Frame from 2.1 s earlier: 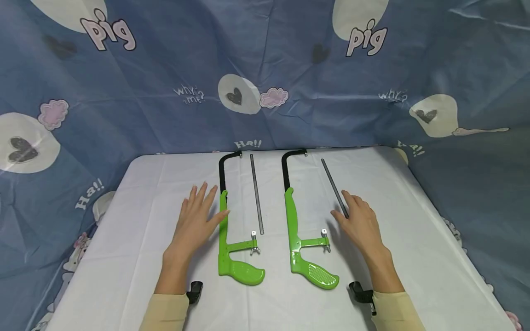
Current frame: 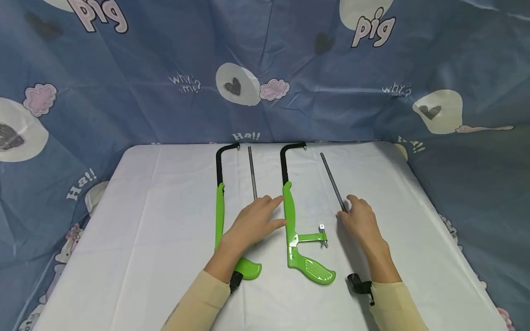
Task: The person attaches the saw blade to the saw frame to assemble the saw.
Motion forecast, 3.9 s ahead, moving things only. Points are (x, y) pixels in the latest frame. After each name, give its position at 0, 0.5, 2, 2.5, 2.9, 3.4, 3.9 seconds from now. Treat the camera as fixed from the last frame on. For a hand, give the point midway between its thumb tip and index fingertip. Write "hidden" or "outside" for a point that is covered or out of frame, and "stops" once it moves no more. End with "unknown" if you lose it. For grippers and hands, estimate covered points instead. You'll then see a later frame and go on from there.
left hand: (280, 209) (285, 219) (290, 241) stops
right hand: (339, 204) (339, 205) (339, 213) (340, 212) (339, 214) (339, 216) (335, 212)

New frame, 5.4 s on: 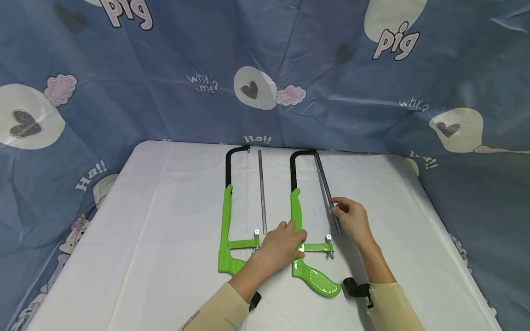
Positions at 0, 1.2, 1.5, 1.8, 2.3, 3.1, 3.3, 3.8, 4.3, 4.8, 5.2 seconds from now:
right hand: (325, 204) (326, 205) (325, 207) (323, 209) (323, 210) (323, 221) (322, 221) (322, 223) (322, 224) (326, 226) (332, 249)

